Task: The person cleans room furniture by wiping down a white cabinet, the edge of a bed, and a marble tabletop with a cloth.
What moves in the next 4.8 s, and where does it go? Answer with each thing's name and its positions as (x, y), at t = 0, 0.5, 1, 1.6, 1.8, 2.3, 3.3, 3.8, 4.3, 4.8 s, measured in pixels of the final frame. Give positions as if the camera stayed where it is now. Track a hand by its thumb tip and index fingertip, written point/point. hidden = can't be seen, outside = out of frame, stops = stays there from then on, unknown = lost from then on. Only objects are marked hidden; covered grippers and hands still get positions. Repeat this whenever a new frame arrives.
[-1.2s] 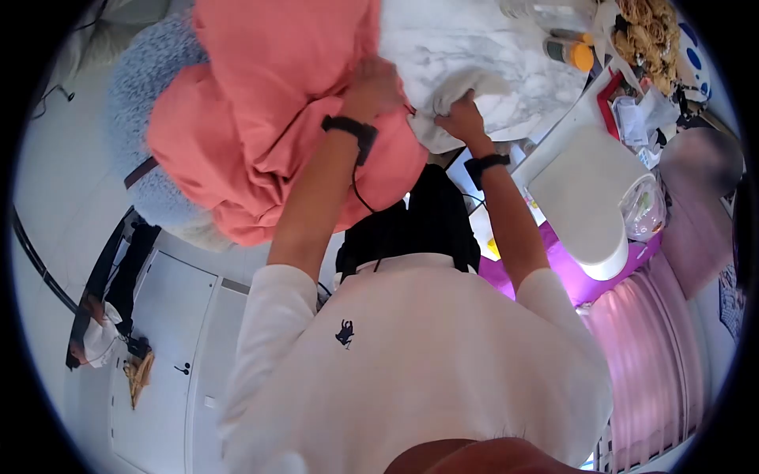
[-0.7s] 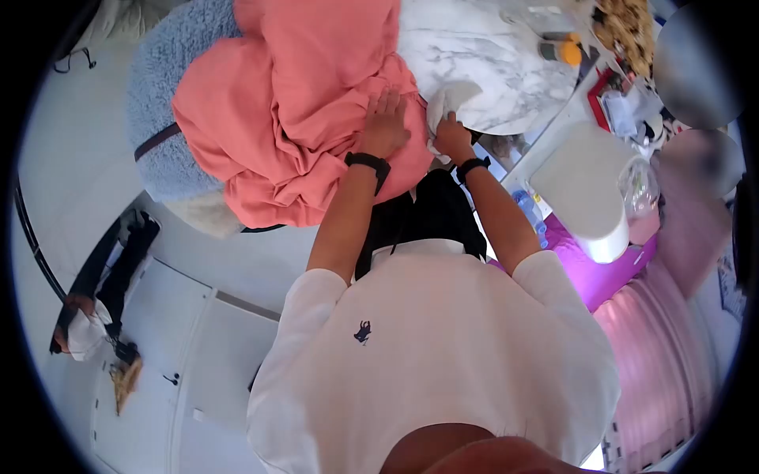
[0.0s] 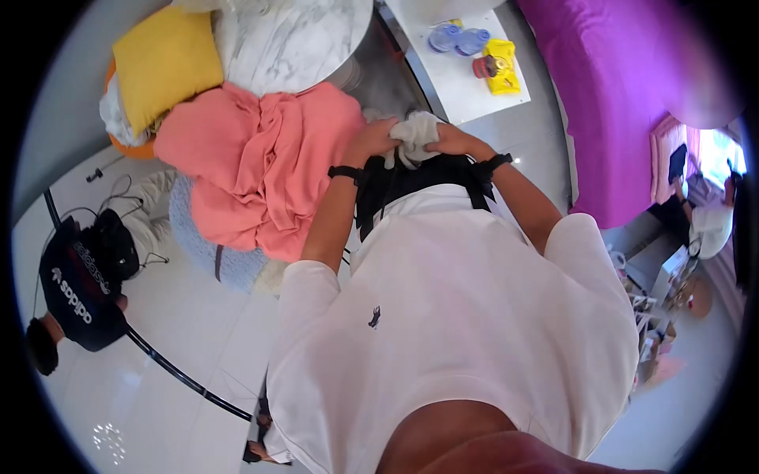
light grey cleaning cloth: (414, 135) (476, 133) (442, 95) (457, 96) (452, 90) (451, 98) (462, 104) (482, 119) (515, 102) (495, 108)
left hand: (400, 145)/(400, 122) (468, 152)/(478, 109) (442, 110)/(441, 87) (471, 109)/(468, 88) (469, 102)/(466, 85) (465, 117)/(465, 101) (480, 117)/(464, 103) (491, 128)/(483, 109) (524, 123)/(516, 106) (498, 124)/(489, 104)
right hand: (424, 149)/(417, 132) (471, 175)/(470, 154) (544, 168)/(539, 153) (568, 148)/(562, 146) (567, 147)/(559, 147) (536, 99)/(531, 87) (530, 97)/(517, 84) (537, 119)/(521, 99) (530, 127)/(522, 94) (507, 112)/(504, 100)

